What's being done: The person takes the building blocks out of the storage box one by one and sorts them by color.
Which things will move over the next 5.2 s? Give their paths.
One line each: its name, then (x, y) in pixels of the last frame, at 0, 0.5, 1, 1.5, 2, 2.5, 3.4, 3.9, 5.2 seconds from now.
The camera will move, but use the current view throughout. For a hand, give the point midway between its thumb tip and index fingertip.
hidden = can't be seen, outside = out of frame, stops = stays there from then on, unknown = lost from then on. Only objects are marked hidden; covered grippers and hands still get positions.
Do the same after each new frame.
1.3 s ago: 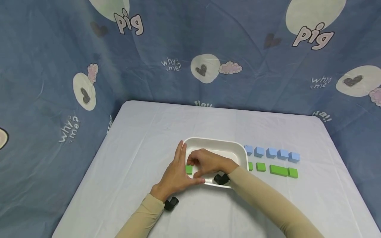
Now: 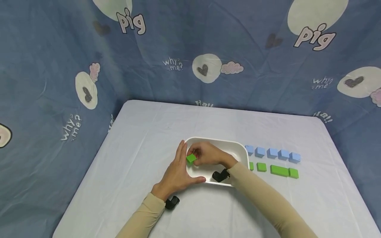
small square green block: (191, 159) (197, 152) (210, 146) (225, 145) (240, 146) (249, 151) (261, 165) (259, 172) (252, 180)
right hand: (187, 159) (192, 153) (204, 147) (218, 147) (233, 147) (242, 152) (253, 165) (250, 173) (245, 180)

